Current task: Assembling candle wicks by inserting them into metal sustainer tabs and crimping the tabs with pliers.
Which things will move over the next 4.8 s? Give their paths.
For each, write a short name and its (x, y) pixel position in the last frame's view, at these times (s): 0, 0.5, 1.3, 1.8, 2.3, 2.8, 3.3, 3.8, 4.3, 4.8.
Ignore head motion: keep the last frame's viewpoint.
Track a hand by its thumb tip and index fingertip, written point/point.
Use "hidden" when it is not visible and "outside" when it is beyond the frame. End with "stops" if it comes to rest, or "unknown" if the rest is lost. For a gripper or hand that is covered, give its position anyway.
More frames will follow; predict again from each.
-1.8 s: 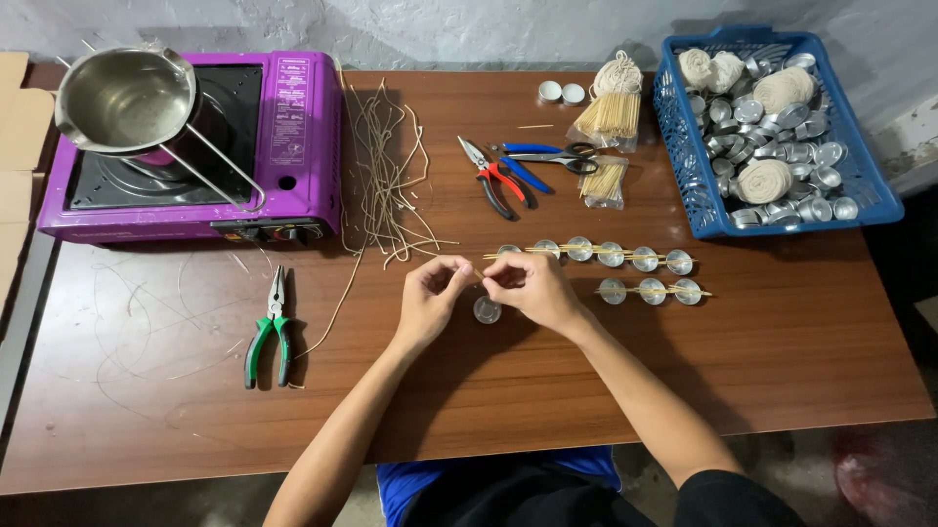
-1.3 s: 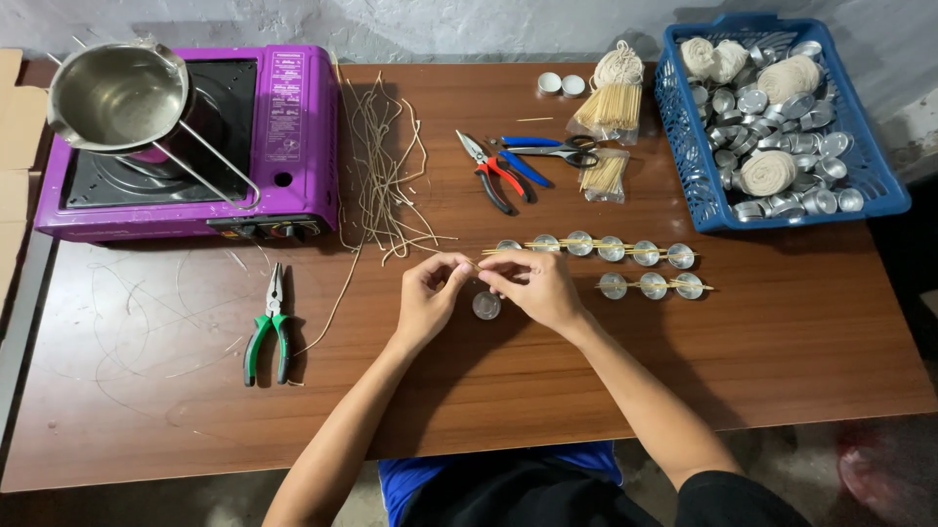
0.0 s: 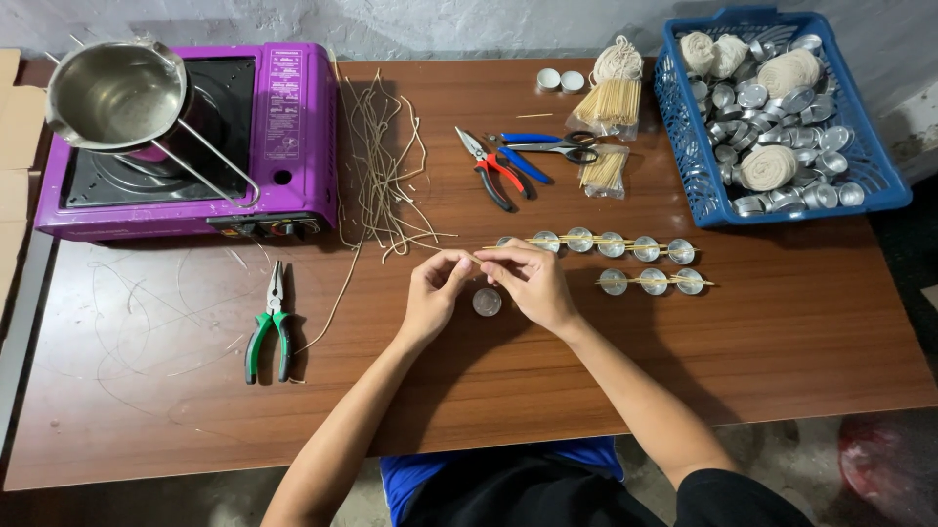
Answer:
left hand: (473, 256)/(479, 258) (472, 258)/(475, 258) (479, 255)/(479, 254) (476, 254)/(476, 253) (476, 257)/(476, 257) (481, 264)/(477, 255) (469, 260)/(465, 256) (460, 261)/(454, 261) (470, 259)/(467, 261) (465, 257)/(457, 256)

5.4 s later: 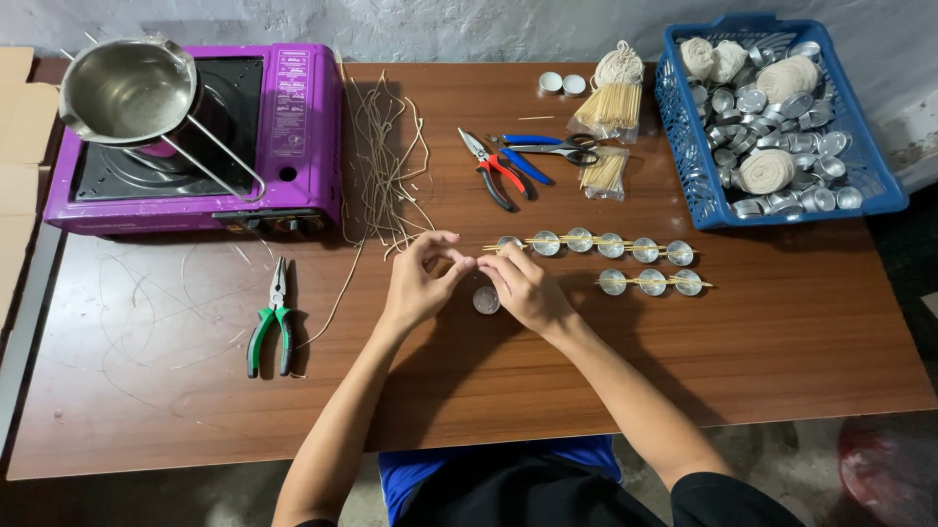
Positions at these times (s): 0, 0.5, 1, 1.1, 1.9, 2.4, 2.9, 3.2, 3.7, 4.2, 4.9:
red and black needle-nose pliers: (490, 162) (490, 162) (490, 162) (490, 162) (490, 162) (490, 162) (489, 163) (491, 168) (524, 210) (526, 236) (520, 233)
pair of wooden toothpicks: (475, 262) hidden hidden hidden (469, 273) (465, 227) (437, 207) (436, 207) (469, 185) (490, 190) (488, 183)
left hand: (471, 262)/(459, 239) (467, 278)/(453, 262) (470, 284)/(453, 261) (467, 283)/(449, 258) (467, 277)/(445, 249) (448, 214)/(449, 213) (439, 210)/(438, 196) (436, 210)/(435, 200) (465, 192)/(468, 183) (483, 196)/(488, 188) (481, 190)/(484, 184)
right hand: (484, 263)/(482, 261) (481, 275)/(473, 279) (481, 282)/(475, 283) (481, 282)/(475, 282) (478, 274)/(473, 269) (478, 229)/(480, 217) (485, 192)/(504, 172) (484, 177)/(508, 174) (524, 215)/(529, 244) (525, 252)/(540, 267) (518, 251)/(529, 258)

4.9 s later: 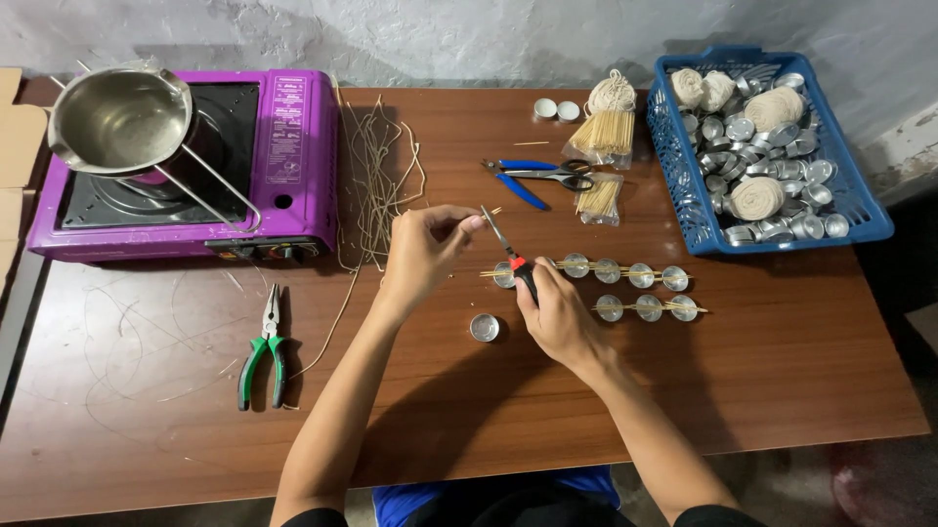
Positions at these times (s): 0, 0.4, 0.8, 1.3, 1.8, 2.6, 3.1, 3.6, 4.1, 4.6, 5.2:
left hand: (480, 223)/(483, 216) (486, 220)/(492, 211) (487, 218)/(490, 210) (491, 218)/(493, 210) (490, 219)/(492, 211) (492, 221)/(495, 214) (494, 224)/(495, 215) stops

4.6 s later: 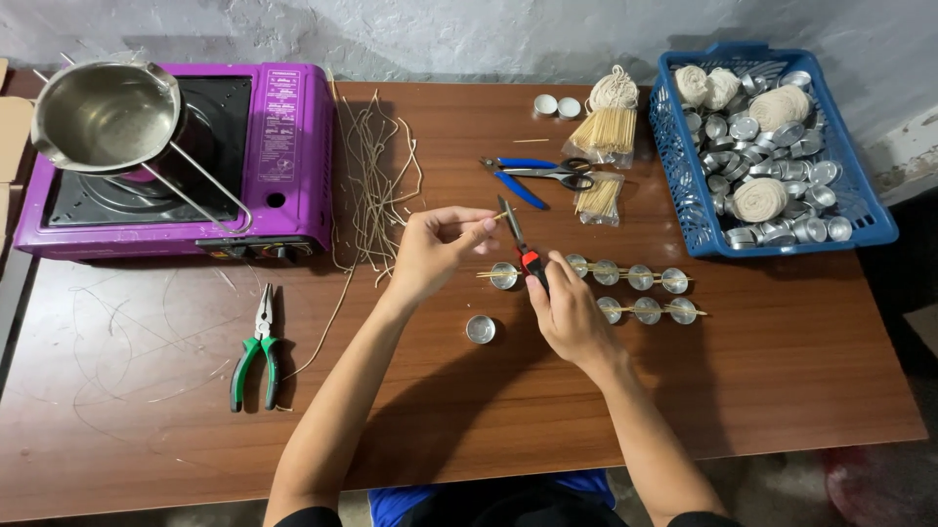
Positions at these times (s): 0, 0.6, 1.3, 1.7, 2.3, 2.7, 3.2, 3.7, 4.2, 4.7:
right hand: (529, 279)/(540, 286) (519, 280)/(533, 288) (521, 283)/(529, 288) (524, 284)/(535, 286) (523, 284)/(534, 284) (520, 287)/(532, 284) (517, 286)/(529, 287) (519, 285)/(532, 289) (513, 278)/(518, 280) (518, 285)/(532, 284)

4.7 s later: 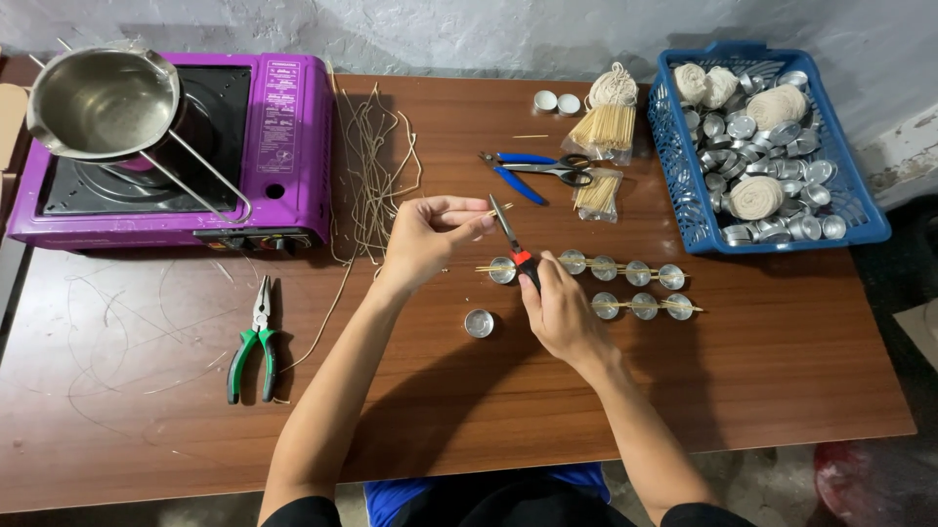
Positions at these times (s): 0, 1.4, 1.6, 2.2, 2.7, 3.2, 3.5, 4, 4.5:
red and black needle-nose pliers: (522, 258) (544, 248) (550, 244) (529, 258) stops
right hand: (517, 279)/(530, 278) (542, 261)/(545, 272) (548, 260)/(552, 272) (523, 272)/(528, 281) stops

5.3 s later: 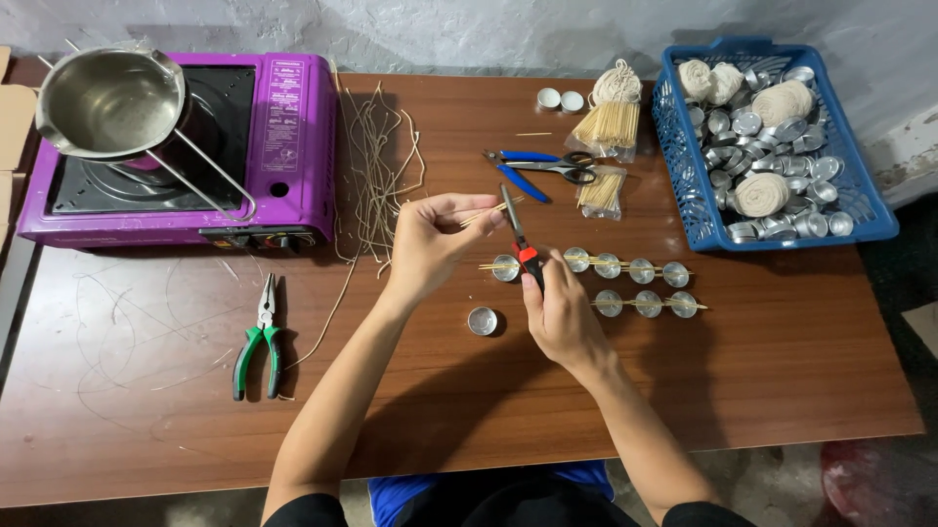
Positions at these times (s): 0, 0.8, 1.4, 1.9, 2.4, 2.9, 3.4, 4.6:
red and black needle-nose pliers: (528, 255) (538, 194) (490, 189) stops
pair of wooden toothpicks: (494, 209) (498, 203) (463, 228) (467, 248) (460, 276) (444, 290) (443, 282) (443, 282)
left hand: (509, 219)/(499, 200) (496, 214)/(494, 206) (456, 231)/(456, 226) (467, 250)/(465, 245) (447, 271)/(447, 260) (420, 266)/(414, 258) (449, 298)/(437, 273) (442, 284)/(434, 276)
right hand: (523, 272)/(531, 270) (537, 216)/(547, 216) (488, 215)/(505, 202) (476, 253)/(473, 241) (477, 269)/(477, 262) (460, 284)/(465, 278) (475, 284)/(470, 259) (511, 284)/(512, 254)

